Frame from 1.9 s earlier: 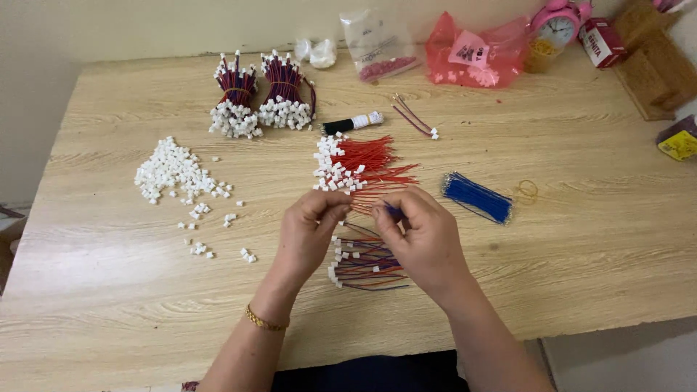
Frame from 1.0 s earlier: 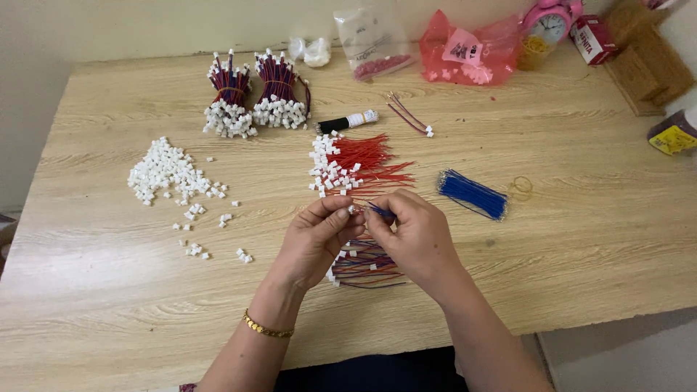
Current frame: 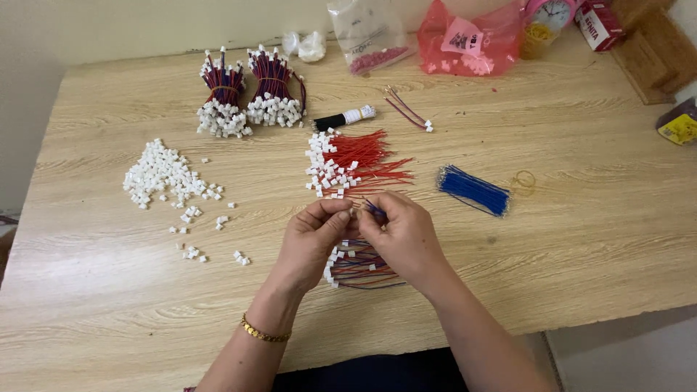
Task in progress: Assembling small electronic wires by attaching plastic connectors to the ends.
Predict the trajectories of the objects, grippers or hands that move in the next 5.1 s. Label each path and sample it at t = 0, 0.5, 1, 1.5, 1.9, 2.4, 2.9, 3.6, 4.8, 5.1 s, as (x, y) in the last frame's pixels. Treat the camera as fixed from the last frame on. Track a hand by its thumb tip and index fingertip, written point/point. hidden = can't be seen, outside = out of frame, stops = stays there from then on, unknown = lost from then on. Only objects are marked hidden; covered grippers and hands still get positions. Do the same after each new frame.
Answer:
small bunch of blue wires: (376, 211) (385, 201) (402, 198) (397, 194) (390, 205) (387, 208) (383, 209) (377, 208) (384, 195) (382, 196)
red wire with white connector: (355, 211) (352, 222) (352, 225) (352, 225) hidden hidden hidden hidden hidden hidden
red wire with white connector: hidden hidden hidden (344, 172) (361, 200) (358, 205) (352, 204) (354, 205) (351, 225) (351, 225)
red wire with white connector: hidden hidden hidden hidden hidden hidden hidden hidden (354, 155) (343, 145)
left hand: (346, 212)/(350, 204) (342, 230)/(347, 221) (348, 182)/(342, 171) (339, 180)/(338, 173) (359, 206)/(359, 199) (352, 209)/(356, 202) (342, 207)/(347, 192) (346, 209)/(351, 198) (348, 163)/(349, 159) (334, 152)/(339, 145)
right hand: (362, 214)/(365, 217) (377, 207)/(376, 217) (395, 196)/(389, 203) (384, 193)/(380, 189) (372, 203)/(368, 199) (367, 208)/(365, 206) (362, 209)/(361, 209) (362, 208)/(359, 212) (377, 198)/(379, 201) (371, 197)/(371, 198)

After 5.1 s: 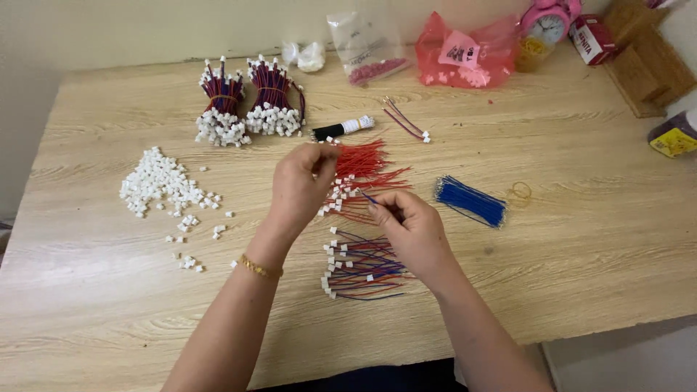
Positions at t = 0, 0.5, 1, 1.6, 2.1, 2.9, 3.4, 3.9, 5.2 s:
small bunch of blue wires: (381, 205) (383, 214) (390, 217) (382, 222) (381, 220) hidden hidden hidden hidden
red wire with white connector: (343, 154) (361, 202) (359, 207) (354, 213) (354, 214) (349, 224) (350, 234) (350, 234) hidden
left hand: (334, 161)/(339, 154) (353, 207)/(356, 198) (345, 213)/(348, 203) (341, 215)/(347, 205) (341, 214)/(348, 204) (341, 227)/(344, 219) (331, 214)/(328, 203) (332, 213)/(328, 207) (339, 205)/(349, 208)
right hand: (371, 206)/(371, 207) (368, 212)/(370, 209) (371, 213)/(372, 212) (362, 217)/(363, 217) (362, 217)/(365, 219) (363, 225)/(364, 232) (384, 204)/(387, 207) (371, 217)/(371, 210) (365, 219)/(365, 220)

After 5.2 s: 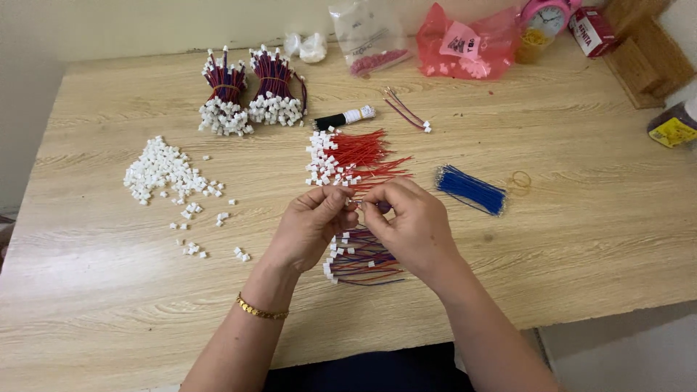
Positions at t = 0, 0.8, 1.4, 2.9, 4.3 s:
red wire with white connector: (353, 203) (358, 211) (357, 225) hidden hidden
red wire with white connector: hidden hidden (342, 201) (363, 187) (355, 198)
thick handful of blue wires: hidden hidden (451, 175) (406, 178) (378, 196)
left hand: (341, 191)/(350, 194) (356, 208)/(359, 207) (327, 213)/(324, 202) (349, 198)/(349, 184) (343, 190)/(354, 194)
right hand: (366, 203)/(366, 204) (363, 217)/(365, 212) (453, 189)/(460, 186) (389, 182)/(390, 184) (366, 199)/(369, 201)

